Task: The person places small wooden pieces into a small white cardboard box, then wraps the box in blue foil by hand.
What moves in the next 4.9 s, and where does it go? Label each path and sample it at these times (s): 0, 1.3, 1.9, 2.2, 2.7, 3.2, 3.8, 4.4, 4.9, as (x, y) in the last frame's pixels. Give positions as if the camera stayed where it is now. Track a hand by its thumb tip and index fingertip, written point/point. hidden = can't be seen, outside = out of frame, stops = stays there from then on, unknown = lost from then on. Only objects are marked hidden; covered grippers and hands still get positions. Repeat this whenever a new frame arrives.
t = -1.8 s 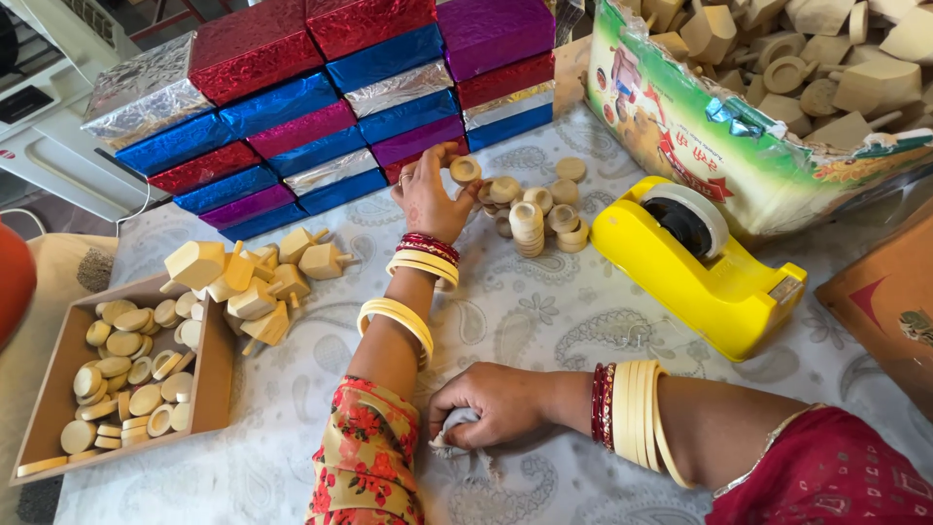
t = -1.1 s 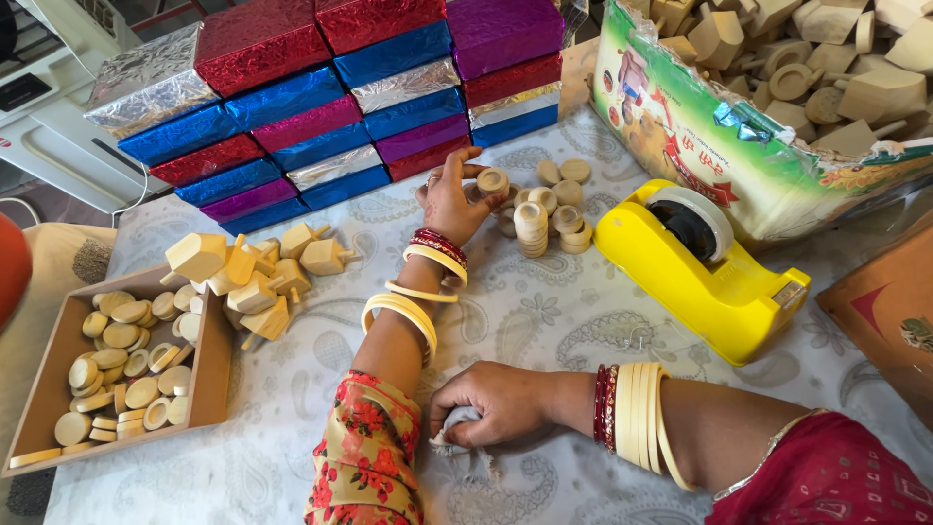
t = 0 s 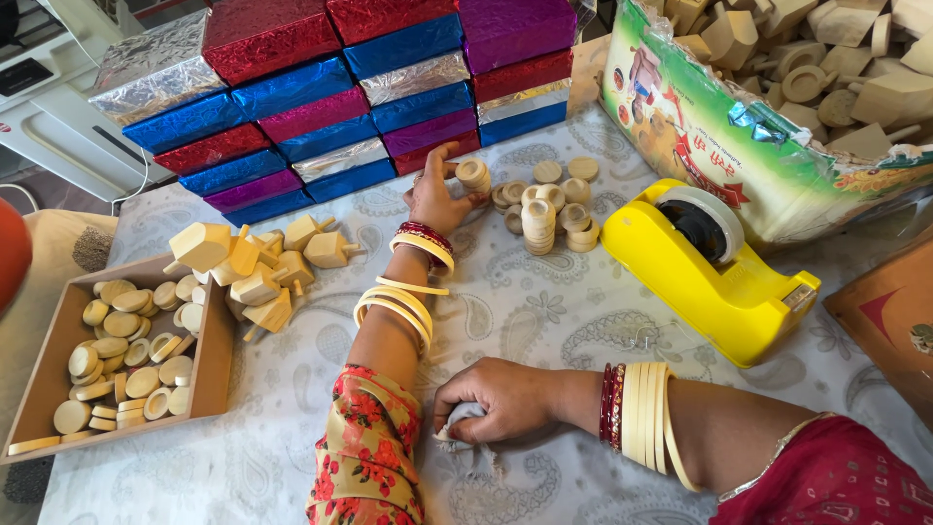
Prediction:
left hand: (486, 199)/(453, 145) (494, 185)/(465, 170) (490, 176)/(466, 156) (493, 173)/(469, 155) (494, 176)/(468, 161) (463, 177)/(453, 139) (501, 230)/(511, 194) (482, 191)/(477, 155) (479, 165)/(465, 140)

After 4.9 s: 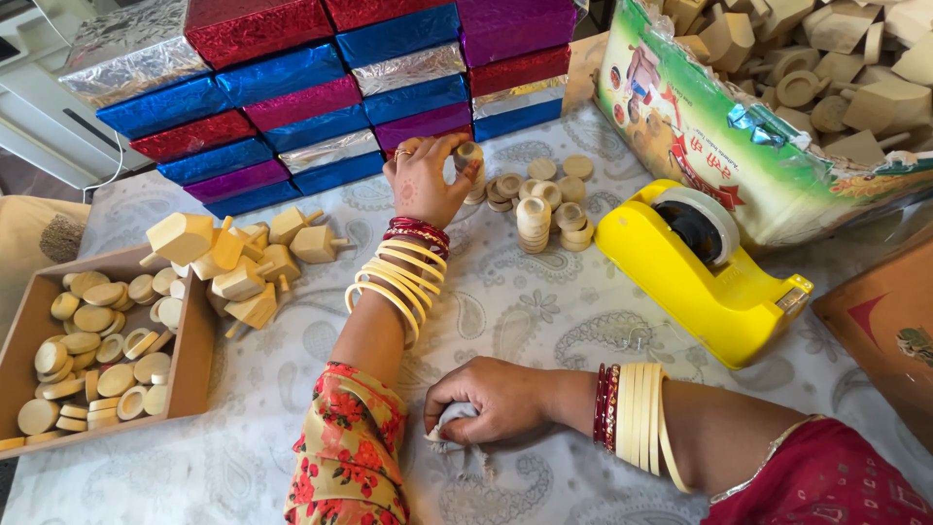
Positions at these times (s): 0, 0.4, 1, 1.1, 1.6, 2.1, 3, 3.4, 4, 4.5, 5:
left hand: (477, 164)/(463, 138) (489, 185)/(457, 135) (492, 178)/(465, 159) (493, 180)/(463, 151) (487, 169)/(468, 143) (490, 169)/(469, 137) (490, 174)/(455, 140) (502, 173)/(466, 150) (474, 170)/(469, 126) (481, 179)/(484, 137) (460, 167)/(448, 126)

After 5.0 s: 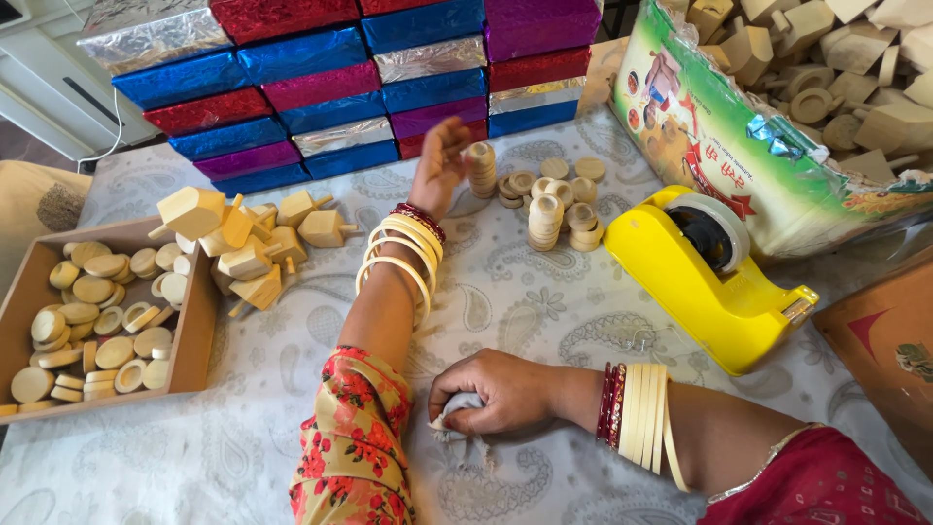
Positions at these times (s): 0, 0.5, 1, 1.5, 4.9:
small grey-white cloth: (459, 411) (446, 299) (480, 325) (530, 367) (530, 367)
left hand: (466, 163)/(457, 121) (328, 185)/(305, 168) outside outside outside
right hand: (452, 428)/(441, 418) (440, 326)/(429, 309) (461, 365)/(453, 325) outside unknown

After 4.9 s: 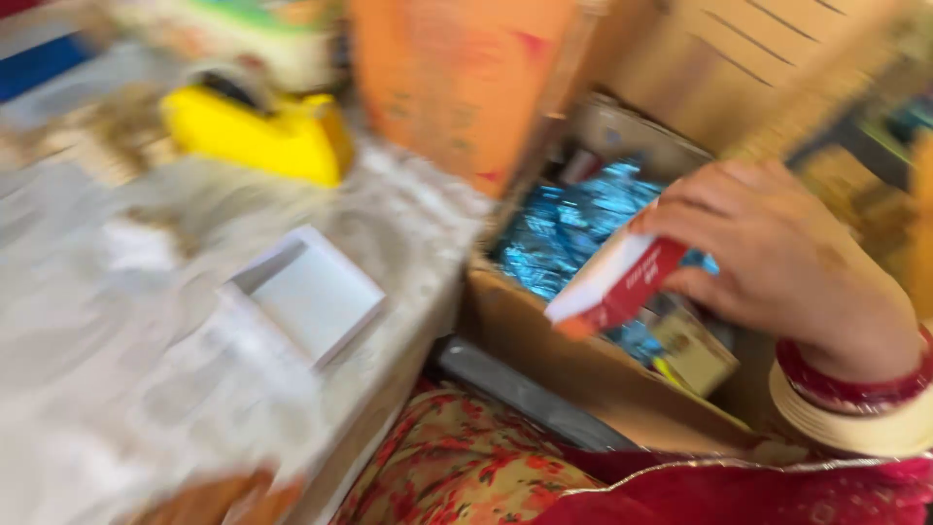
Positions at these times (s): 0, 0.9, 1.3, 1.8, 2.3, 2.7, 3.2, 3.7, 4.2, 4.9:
small grey-white cloth: (141, 245) (141, 245) (141, 245) (143, 282) hidden hidden hidden hidden hidden hidden
white cardboard box tray: (598, 277) outside outside outside (55, 352) (70, 364) (122, 361) (101, 348) (125, 353) (155, 350)
red printed box lid: (630, 287) outside (87, 161) (182, 199) stops
left hand: outside/(316, 484) outside outside outside outside/(52, 318) outside outside/(95, 322) (59, 357)/outside (85, 362)/(51, 316) (70, 357)/(143, 313)
right hand: (655, 287)/(643, 230) (68, 265)/(63, 239) (159, 172)/(108, 135) (146, 298)/(100, 295) (71, 436)/(49, 442) (54, 337)/outside (78, 404)/(39, 415) (122, 360)/(53, 339) (89, 327)/(69, 324) (98, 356)/(69, 363)

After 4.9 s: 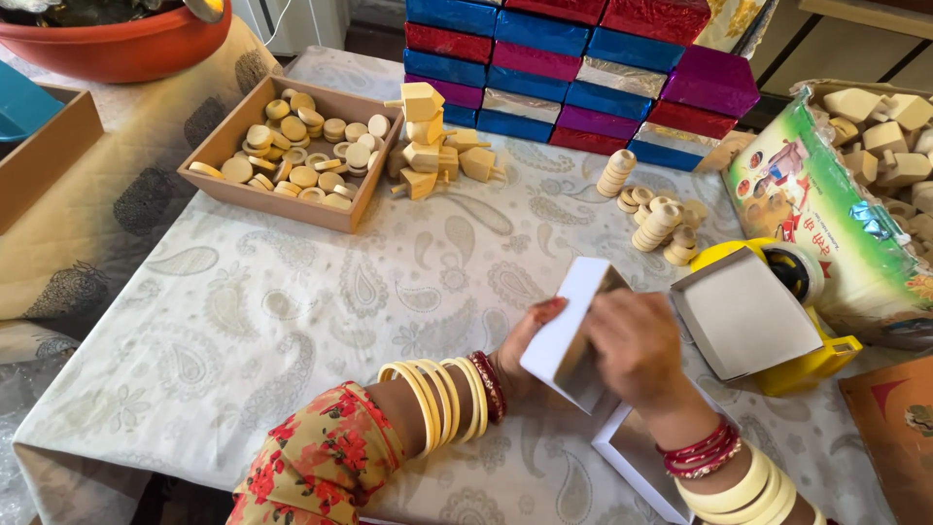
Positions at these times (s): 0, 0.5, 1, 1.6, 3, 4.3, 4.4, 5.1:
small grey-white cloth: hidden hidden hidden (620, 254) (634, 287) (613, 311) (619, 310) (648, 307)
white cardboard box tray: (577, 332) (563, 305) (567, 327) (574, 291) (620, 288) (615, 326) (621, 337) (630, 380)
left hand: (555, 292)/(593, 306) (550, 294)/(564, 262) (523, 266)/(544, 239) (553, 281)/(538, 269) (601, 353)/(611, 309) (624, 403)/(629, 361) (627, 427)/(639, 364) (611, 465)/(640, 380)
right hand: (593, 326)/(584, 315) (563, 357)/(553, 341) (584, 364)/(584, 358) (602, 288)/(617, 284) (619, 343)/(616, 271) (641, 343)/(613, 327) (630, 384)/(602, 359) (695, 291)/(652, 299)

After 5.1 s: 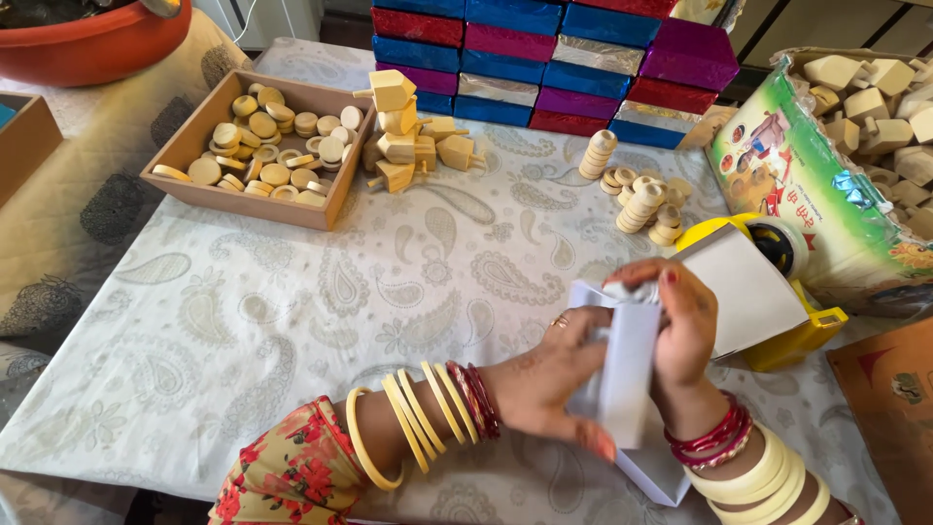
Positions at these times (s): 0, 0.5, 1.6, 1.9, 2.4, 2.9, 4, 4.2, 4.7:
small grey-white cloth: (630, 290) (640, 281) (654, 271) (627, 276) (644, 327) hidden (523, 361) hidden hidden
white cardboard box tray: (615, 365) (613, 330) (621, 329) (634, 325) (595, 269) (582, 265) (552, 320) (563, 346) (543, 317)
left hand: (599, 451)/(625, 364) (618, 408)/(625, 360) (616, 414)/(614, 385) (589, 418)/(607, 377) (560, 270)/(521, 203) (581, 331)/(508, 217) (501, 269)/(584, 270) (538, 299)/(610, 296) (521, 317)/(552, 246)
right hand: (677, 272)/(634, 281) (661, 290)/(644, 281) (690, 266)/(663, 255) (673, 250)/(628, 248) (675, 251)/(647, 235) (658, 282)/(641, 300) (556, 356)/(529, 343) (562, 357)/(555, 352) (558, 333)/(548, 292)

